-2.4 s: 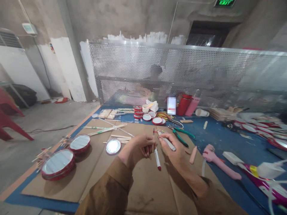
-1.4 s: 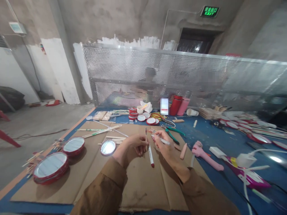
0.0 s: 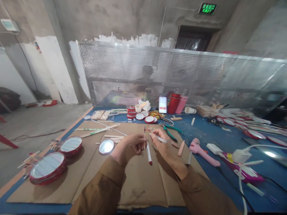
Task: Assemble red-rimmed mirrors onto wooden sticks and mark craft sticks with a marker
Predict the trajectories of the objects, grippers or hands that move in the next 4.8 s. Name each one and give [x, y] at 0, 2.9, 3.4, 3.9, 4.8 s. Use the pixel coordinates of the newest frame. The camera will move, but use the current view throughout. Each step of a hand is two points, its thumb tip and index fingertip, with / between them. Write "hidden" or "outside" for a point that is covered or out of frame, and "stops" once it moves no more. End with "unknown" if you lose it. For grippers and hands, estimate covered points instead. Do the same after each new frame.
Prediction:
left hand: [153, 140]/[145, 148] [150, 146]/[145, 148] stops

